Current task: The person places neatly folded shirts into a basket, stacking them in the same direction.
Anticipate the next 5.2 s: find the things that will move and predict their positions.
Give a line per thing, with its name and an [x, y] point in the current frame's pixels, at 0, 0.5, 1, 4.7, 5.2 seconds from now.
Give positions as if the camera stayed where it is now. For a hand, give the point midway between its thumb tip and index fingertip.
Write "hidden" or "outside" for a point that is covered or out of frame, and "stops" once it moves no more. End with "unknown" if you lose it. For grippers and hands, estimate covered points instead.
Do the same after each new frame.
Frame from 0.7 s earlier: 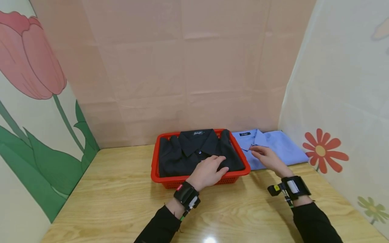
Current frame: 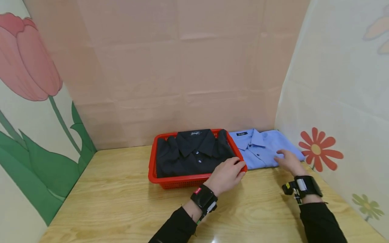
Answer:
folded light blue collared shirt: [264, 148] [264, 148] [264, 148] [278, 174] [282, 174]
left hand: [255, 169] [267, 179] [273, 192] [263, 175] [277, 169]
right hand: [286, 155] [298, 156] [288, 158] unknown

